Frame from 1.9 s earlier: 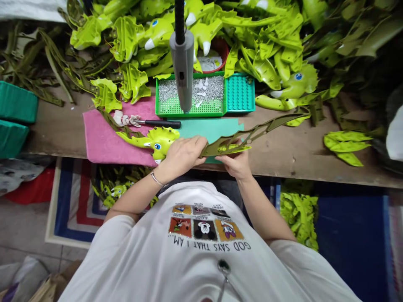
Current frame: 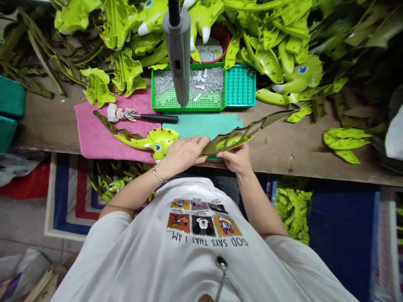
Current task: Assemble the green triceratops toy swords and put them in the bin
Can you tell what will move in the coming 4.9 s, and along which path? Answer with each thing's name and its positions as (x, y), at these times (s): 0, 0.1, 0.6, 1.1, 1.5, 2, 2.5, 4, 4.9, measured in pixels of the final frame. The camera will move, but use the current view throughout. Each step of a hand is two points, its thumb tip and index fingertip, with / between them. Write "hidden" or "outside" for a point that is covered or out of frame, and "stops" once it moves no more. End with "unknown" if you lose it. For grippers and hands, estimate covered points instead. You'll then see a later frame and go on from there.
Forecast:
narrow green plastic cover: (232, 143) (232, 142) (227, 142) (239, 139) (230, 136) (235, 133) (235, 130) hidden hidden
narrow green plastic cover: (347, 156) (347, 156) (347, 156) (347, 156) (347, 156) (339, 143) (293, 127) (217, 143) (221, 140)
curved green plastic shell: (346, 143) (346, 143) (346, 143) (346, 143) (346, 143) (333, 134) hidden (290, 141) (290, 141)
small green plastic piece: (300, 113) (300, 113) (300, 113) (300, 113) (308, 105) (279, 114) stops
left hand: (206, 157)/(202, 145) (208, 161)/(203, 145) (201, 156)/(201, 142) (198, 152)/(203, 138) (210, 152)/(201, 145) (214, 147)/(205, 142) (219, 142)/(207, 140) (220, 141)/(206, 146) (217, 150)/(208, 146)
right hand: (214, 155)/(226, 140) (214, 155)/(226, 139) (211, 153)/(221, 138) (228, 142)/(230, 133) (294, 126)/(285, 111) (329, 146)/(347, 128) (280, 129)/(294, 114) (229, 142)/(224, 137) (239, 129)/(240, 133)

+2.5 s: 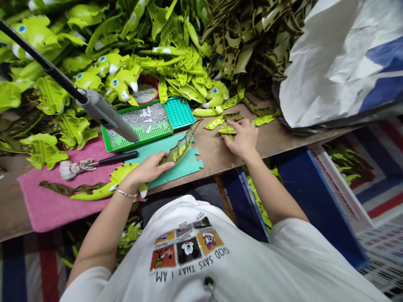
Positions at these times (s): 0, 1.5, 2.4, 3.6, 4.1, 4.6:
green triceratops toy sword: (128, 176) (120, 182) (123, 181) (120, 180) (125, 176) (127, 176)
narrow green plastic cover: (230, 131) (174, 166) stops
left hand: (176, 163)/(168, 165) (174, 163)/(169, 170) (177, 171)/(171, 169) (174, 177)/(169, 171) (174, 175)/(175, 165) (167, 176)/(171, 160)
right hand: (222, 135)/(226, 122) (185, 160)/(179, 158) (186, 148)/(193, 149) (189, 152)/(196, 142) (188, 152)/(195, 152) (189, 151)/(196, 151)

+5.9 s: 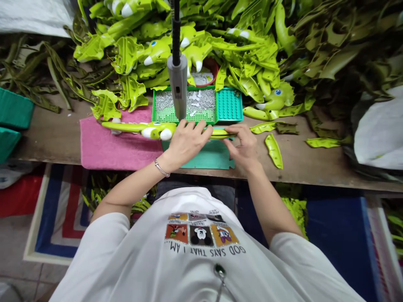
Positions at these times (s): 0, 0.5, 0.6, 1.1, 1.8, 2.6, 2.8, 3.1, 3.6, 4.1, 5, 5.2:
green triceratops toy sword: (169, 131) (163, 137) (164, 145) (181, 156) (195, 150) stops
narrow green plastic cover: (217, 133) (220, 141) (217, 148) (228, 150) (244, 142) stops
pinch of small silver screws: hidden hidden hidden hidden (202, 99) (195, 136) (192, 142) (185, 153) (184, 155) (185, 156) (173, 165) (173, 164)
left hand: (208, 136)/(209, 130) (218, 146)/(216, 141) (208, 152)/(212, 143) (159, 158)/(164, 144) (192, 143)/(193, 129) (192, 133)/(197, 130) (185, 140)/(191, 136) (178, 151)/(184, 147) (178, 154)/(185, 149) (179, 155)/(184, 149) (166, 163)/(173, 156) (166, 163)/(173, 156)
right hand: (221, 140)/(222, 129) (221, 145)/(218, 141) (220, 150)/(216, 145) (234, 150)/(223, 143) (205, 104)/(199, 100) (198, 131)/(201, 127) (200, 138)/(204, 132) (204, 142)/(207, 140) (202, 144)/(205, 137) (200, 144)/(205, 137) (184, 152)/(182, 149) (181, 154)/(178, 150)

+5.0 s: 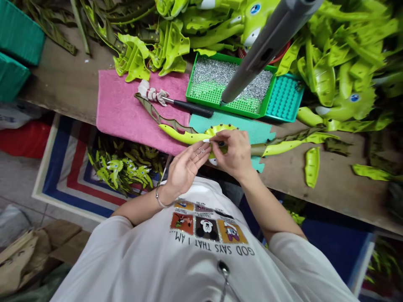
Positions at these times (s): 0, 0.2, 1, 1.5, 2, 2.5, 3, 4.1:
pinch of small silver screws: (200, 152) (199, 152) (182, 146) (178, 147) (161, 145) (171, 148) (197, 151) (207, 76)
left hand: (192, 148)/(203, 143) (192, 148)/(203, 143) (171, 147)/(179, 137) (167, 145)/(175, 133) (150, 144)/(156, 130) (159, 142)/(167, 129) (190, 146)/(201, 137) (207, 73)/(213, 57)
right hand: (215, 141)/(215, 136) (213, 142)/(213, 137) (195, 137)/(194, 134) (183, 143)/(181, 143) (167, 127)/(163, 120) (175, 141)/(175, 140) (219, 159)/(225, 154) (260, 136)/(269, 135)

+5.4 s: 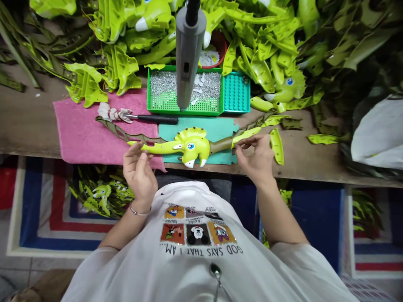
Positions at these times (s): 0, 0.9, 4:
gray electric screwdriver: (188, 55) (171, 57) (229, 127)
left hand: (143, 153)/(137, 146) (164, 145)/(147, 148) (157, 143)/(145, 142)
right hand: (238, 146)/(246, 142) (136, 107)/(145, 83) (177, 137)/(185, 128)

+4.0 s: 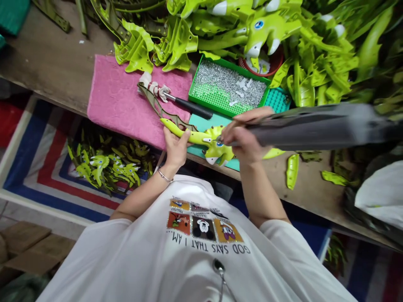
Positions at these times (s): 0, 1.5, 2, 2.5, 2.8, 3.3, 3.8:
green triceratops toy sword: (222, 144) (223, 144) (223, 143) (223, 141) (223, 140) (223, 137) (211, 139)
narrow green plastic cover: (273, 154) (273, 154) (273, 154) hidden hidden hidden (259, 157)
gray electric screwdriver: (305, 130) (354, 172) (344, 165) (321, 169) (284, 167) (267, 158) (374, 117)
left hand: (192, 127)/(175, 123) (196, 128)/(176, 113) (193, 127)/(177, 118) (217, 162)/(211, 146) (218, 160)/(211, 150) (217, 158)/(211, 150) (202, 153)/(201, 143)
right hand: (234, 125)/(239, 120) (303, 151)/(291, 159) (294, 154)/(295, 152) (250, 159)/(237, 166) (226, 160)/(226, 160) (216, 157)/(222, 150) (321, 99)/(321, 97)

